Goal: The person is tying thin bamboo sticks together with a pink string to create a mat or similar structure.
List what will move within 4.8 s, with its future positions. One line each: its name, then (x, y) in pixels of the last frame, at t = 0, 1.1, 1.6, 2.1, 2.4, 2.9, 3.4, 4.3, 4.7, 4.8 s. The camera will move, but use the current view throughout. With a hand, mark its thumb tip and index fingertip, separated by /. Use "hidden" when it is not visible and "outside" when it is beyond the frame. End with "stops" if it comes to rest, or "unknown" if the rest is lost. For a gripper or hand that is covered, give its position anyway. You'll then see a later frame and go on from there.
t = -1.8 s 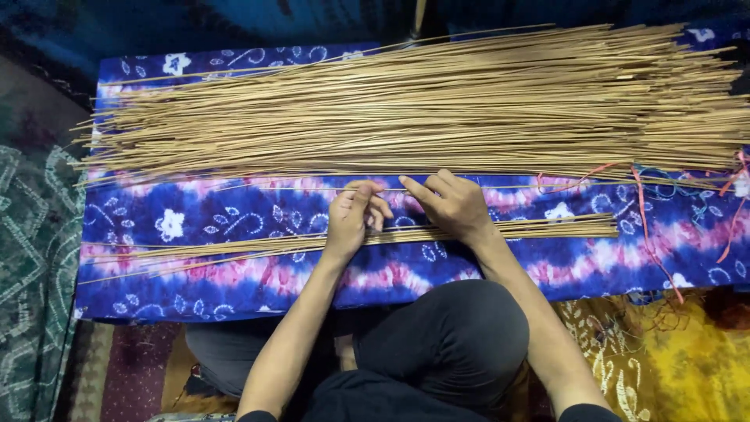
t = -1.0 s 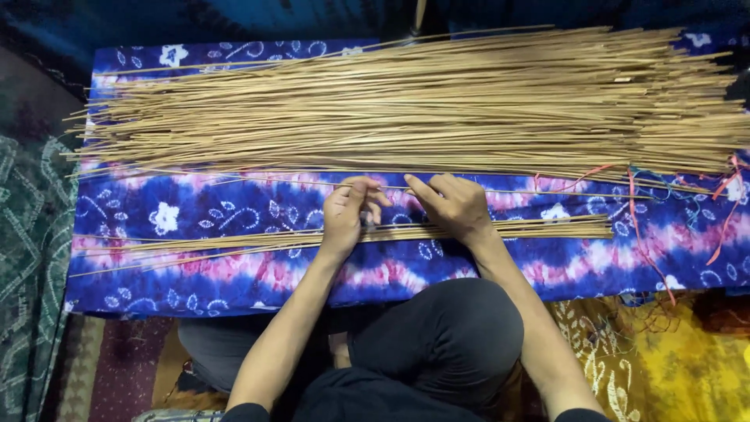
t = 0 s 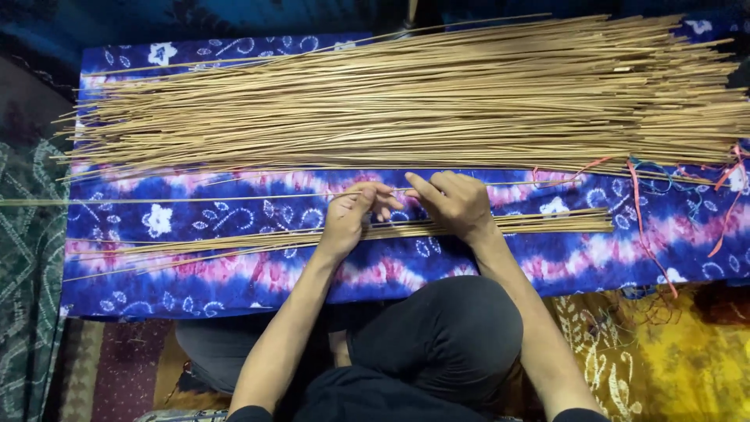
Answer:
single thin bamboo stick: (275, 196) (224, 193) (211, 195) (207, 201) (208, 201) (213, 198) (222, 173) (225, 178) stops
left hand: (372, 187)/(390, 188) (361, 183)/(383, 186) (352, 183)/(371, 183) (353, 184)/(369, 180) (364, 186)/(376, 182) (361, 186)/(375, 180) (364, 191)/(355, 173) (386, 184)/(375, 185) (387, 188)/(372, 190) (395, 189)/(367, 195)
right hand: (414, 189)/(409, 177) (424, 189)/(427, 182) (432, 183)/(431, 179) (429, 179)/(427, 180) (418, 183)/(417, 186) (421, 183)/(418, 184) (428, 175)/(427, 177) (425, 181)/(424, 178) (422, 183)/(420, 179) (418, 186)/(415, 177)

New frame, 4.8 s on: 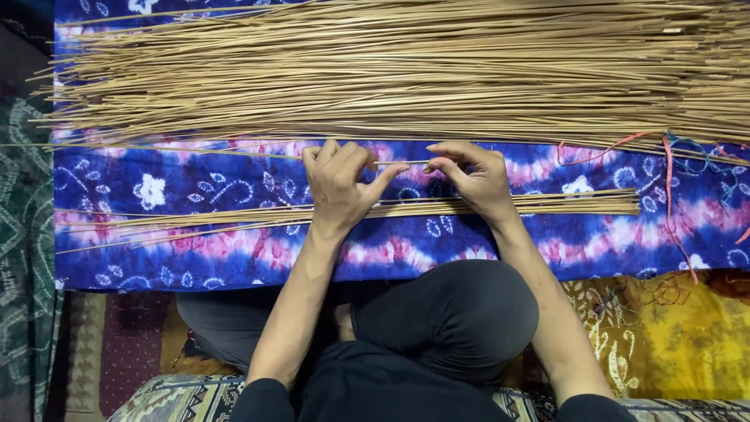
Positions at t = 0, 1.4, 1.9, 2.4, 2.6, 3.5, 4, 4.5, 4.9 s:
single thin bamboo stick: (213, 151) (197, 172) (218, 202) (218, 205) (223, 203) (214, 207) (227, 193) (229, 182) (247, 180)
left hand: (404, 164)/(373, 169) (395, 171)/(408, 161) (392, 181)/(399, 173) (363, 187)/(374, 180) (353, 183)/(358, 179) (358, 186)/(369, 181) (356, 169)/(372, 160) (348, 167)/(367, 158) (349, 163)/(367, 152)
right hand: (429, 160)/(426, 150) (428, 180)/(413, 171) (467, 183)/(451, 176) (468, 183)/(441, 172) (444, 178)/(427, 173) (460, 176)/(456, 173) (508, 129)/(518, 122) (456, 157)/(449, 154) (457, 145)/(455, 144)

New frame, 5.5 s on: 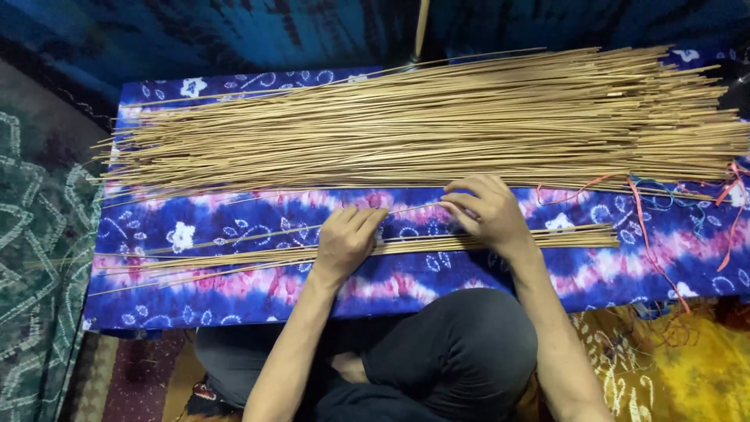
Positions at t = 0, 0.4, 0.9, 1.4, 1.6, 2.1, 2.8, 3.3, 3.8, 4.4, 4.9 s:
single thin bamboo stick: (299, 229) (310, 228) (323, 224) (348, 217) (360, 213) (391, 220) (442, 217) (478, 222) (517, 223) (546, 213) (565, 202)
left hand: (375, 219)/(388, 209) (375, 218)/(389, 212) (369, 218)/(384, 208) (373, 219)/(387, 210) (361, 216)/(375, 205) (374, 222)/(387, 213) (348, 213)/(359, 209) (369, 220)/(381, 215) (368, 220)/(378, 219) (371, 220)/(382, 215) (360, 215)/(374, 206)
right hand: (445, 204)/(444, 200) (422, 212)/(421, 207) (433, 206)/(433, 205) (424, 211)/(427, 213) (429, 208)/(434, 209) (408, 216)/(405, 216) (434, 222)/(427, 220) (414, 225)/(410, 223) (430, 230)/(421, 224) (416, 223)/(409, 218) (416, 211)/(406, 210)

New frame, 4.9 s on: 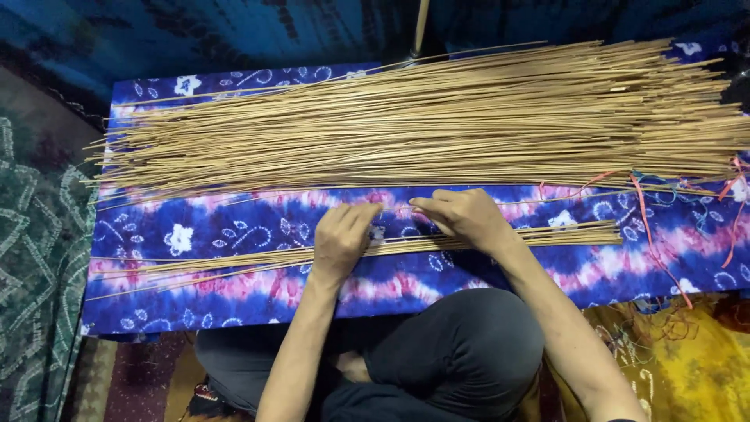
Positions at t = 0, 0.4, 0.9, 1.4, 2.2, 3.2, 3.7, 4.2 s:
single thin bamboo stick: (574, 198) (582, 198) (556, 201) (498, 205) (416, 207) (369, 216) (289, 191) (269, 225)
left hand: (367, 212)/(381, 203) (341, 203)/(347, 205) (340, 200)/(358, 202) (362, 207)/(376, 213) (375, 212)/(388, 213) (386, 215)/(397, 210) (349, 193)/(362, 188) (376, 209)/(393, 210)
right hand: (424, 208)/(413, 207) (420, 198)/(411, 198) (414, 209)/(411, 212) (411, 212)/(406, 216) (410, 215)/(404, 218) (415, 218)/(407, 218) (421, 208)/(419, 211) (416, 213)/(413, 214)

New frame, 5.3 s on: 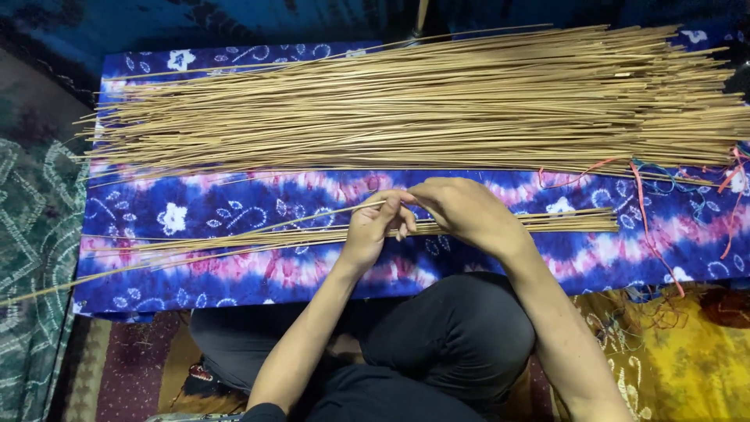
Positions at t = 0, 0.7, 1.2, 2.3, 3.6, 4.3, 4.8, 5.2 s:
single thin bamboo stick: (229, 239) (194, 212) (213, 227) (255, 236) (377, 225) (371, 230) (370, 230) hidden
left hand: (395, 196)/(410, 197) (377, 188)/(395, 191) (382, 188)/(402, 171) (392, 201)/(397, 196) (398, 223)/(403, 223) (403, 227)/(409, 224) (406, 230)/(405, 230) (413, 231)/(410, 231)
right hand: (418, 199)/(412, 203) (424, 181)/(415, 188) (420, 193)/(417, 197) (414, 181)/(425, 177) (450, 224)/(445, 215) (468, 229)/(465, 219) (472, 234)/(472, 222) (474, 235)/(471, 227)

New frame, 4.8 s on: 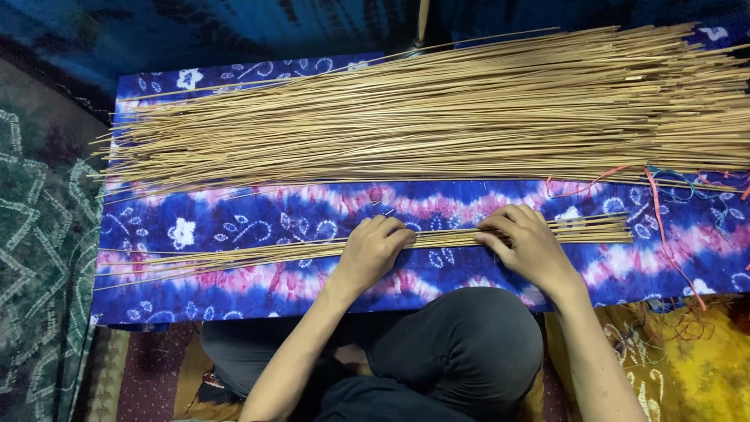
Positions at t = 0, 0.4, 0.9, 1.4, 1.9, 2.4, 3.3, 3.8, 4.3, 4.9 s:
small bundle of bamboo sticks: (373, 243) (374, 244) (376, 246) (376, 250) (386, 247) (375, 244) (372, 247) (365, 248) (358, 253) (348, 258)
left hand: (411, 236)/(410, 237) (418, 238)/(415, 238) (416, 254)/(416, 235) (418, 247)/(414, 240) (419, 250)/(408, 244) (418, 248)/(400, 242) (421, 251)/(397, 246) (411, 239)/(394, 243) (427, 248)/(406, 249) (427, 249)/(407, 252)
right hand: (481, 240)/(480, 228) (483, 241)/(479, 232) (499, 256)/(488, 229) (493, 249)/(488, 231) (493, 245)/(503, 230) (546, 223)/(568, 188) (641, 204)/(585, 168) (655, 199)/(598, 166) (637, 196)/(549, 183) (612, 185)/(539, 193)

